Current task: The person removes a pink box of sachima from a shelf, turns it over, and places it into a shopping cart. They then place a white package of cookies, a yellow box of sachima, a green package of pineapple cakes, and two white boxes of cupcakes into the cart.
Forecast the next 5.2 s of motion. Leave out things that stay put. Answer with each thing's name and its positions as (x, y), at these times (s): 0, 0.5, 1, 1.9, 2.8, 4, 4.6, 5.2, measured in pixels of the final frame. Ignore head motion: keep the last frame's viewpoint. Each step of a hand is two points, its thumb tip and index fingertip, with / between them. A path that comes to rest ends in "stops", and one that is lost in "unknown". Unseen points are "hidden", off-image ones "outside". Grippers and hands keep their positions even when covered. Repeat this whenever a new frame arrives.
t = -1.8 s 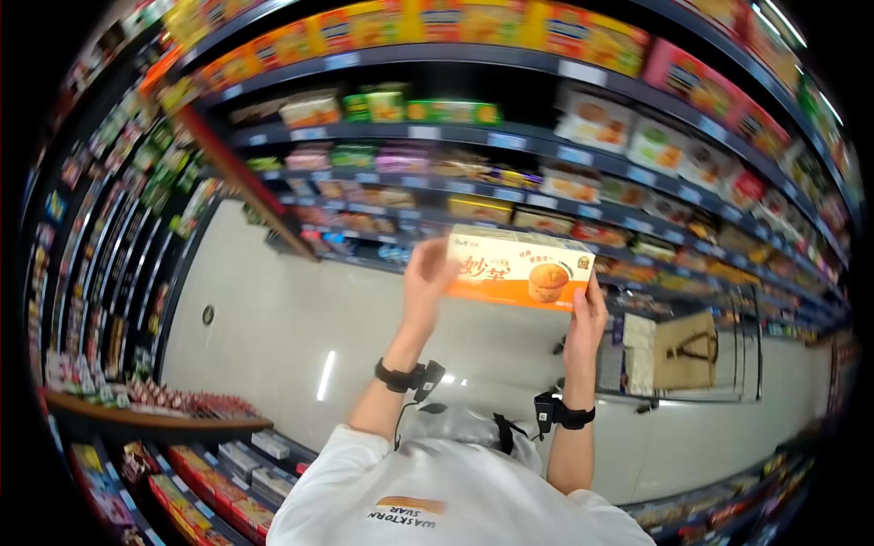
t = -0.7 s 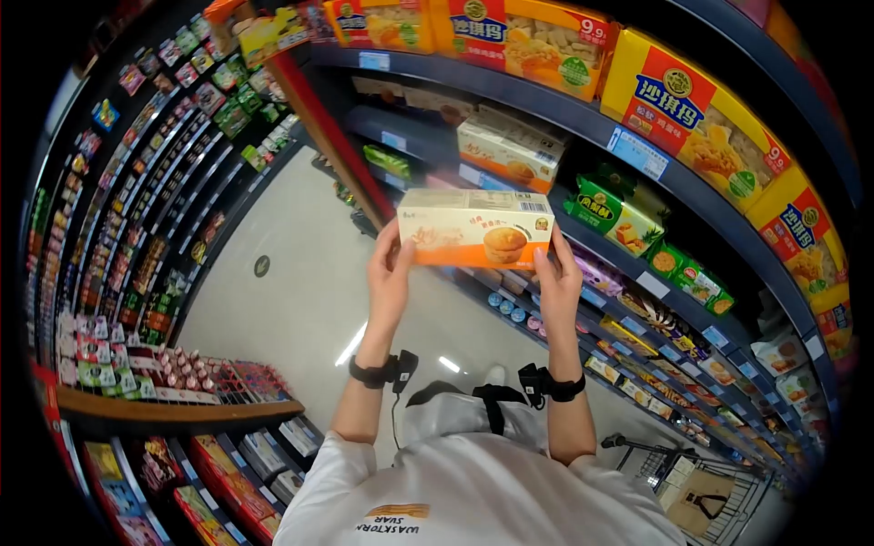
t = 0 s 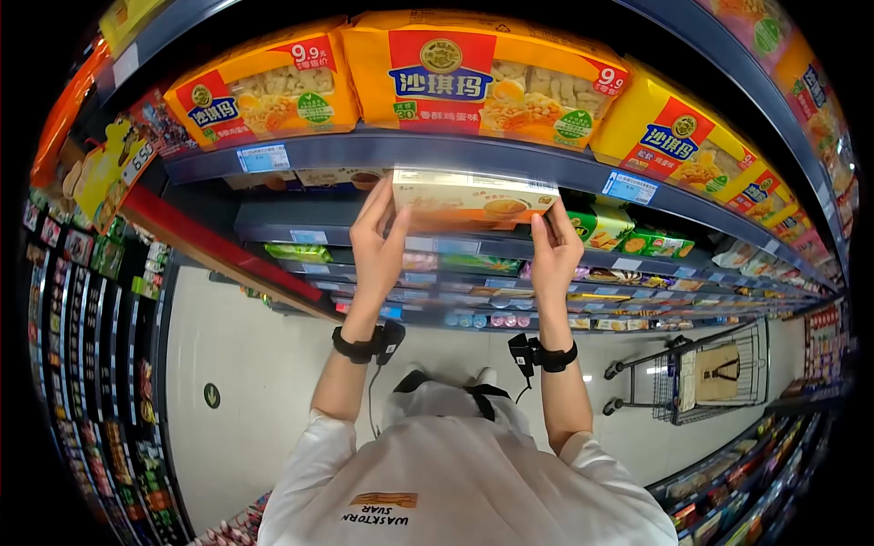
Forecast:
left hand: (407, 208)/(396, 175) (417, 207)/(401, 174) (405, 213)/(396, 188) (398, 205)/(391, 191) (620, 459)/(619, 456) (696, 429)/(692, 429) (708, 404)/(704, 400) (694, 386)/(691, 379)
right hand: (536, 216)/(551, 194) (527, 201)/(541, 179) (519, 211)/(531, 181) (516, 220)/(541, 193) (631, 468)/(635, 460) (698, 455)/(694, 451) (715, 422)/(711, 420) (698, 398)/(697, 403)

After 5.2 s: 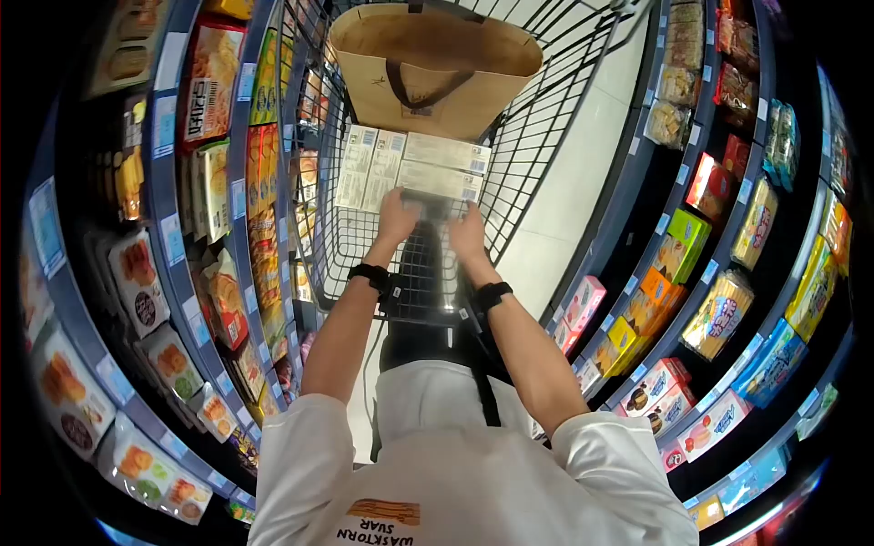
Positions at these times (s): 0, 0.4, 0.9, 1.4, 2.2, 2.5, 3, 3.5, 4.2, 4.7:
blue and white cupcake box: (440, 182) (439, 181) (439, 185) (438, 188) (437, 194) (434, 194) (445, 200) (500, 454) (377, 545) outside
left hand: (416, 202)/(401, 186) (416, 193)/(401, 175) (425, 195)/(397, 179) (422, 195)/(393, 181) (415, 188)/(393, 176) (406, 189)/(383, 176) (374, 254)/(341, 206) (416, 495)/(371, 484) outside outside
right hand: (449, 214)/(468, 196) (458, 194)/(477, 186) (452, 196)/(470, 193) (445, 198)/(476, 194) (446, 204)/(474, 203) (453, 206)/(471, 205) (526, 240)/(546, 205) (610, 480)/(620, 452) outside outside

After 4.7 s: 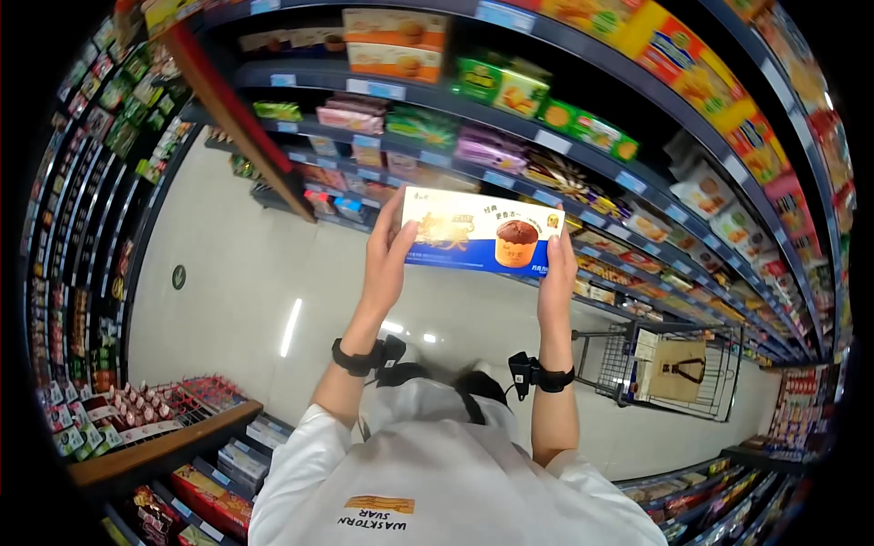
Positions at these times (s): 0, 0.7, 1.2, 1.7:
blue and white cupcake box: (482, 232) (332, 113) (275, 92) (266, 64)
left hand: (414, 224)/(403, 188) (277, 118)/(272, 111) (227, 105)/(230, 107) (233, 70)/(237, 70)
right hand: (554, 236)/(557, 209) (390, 98)/(398, 86) (318, 75)/(326, 66) (296, 54)/(312, 49)

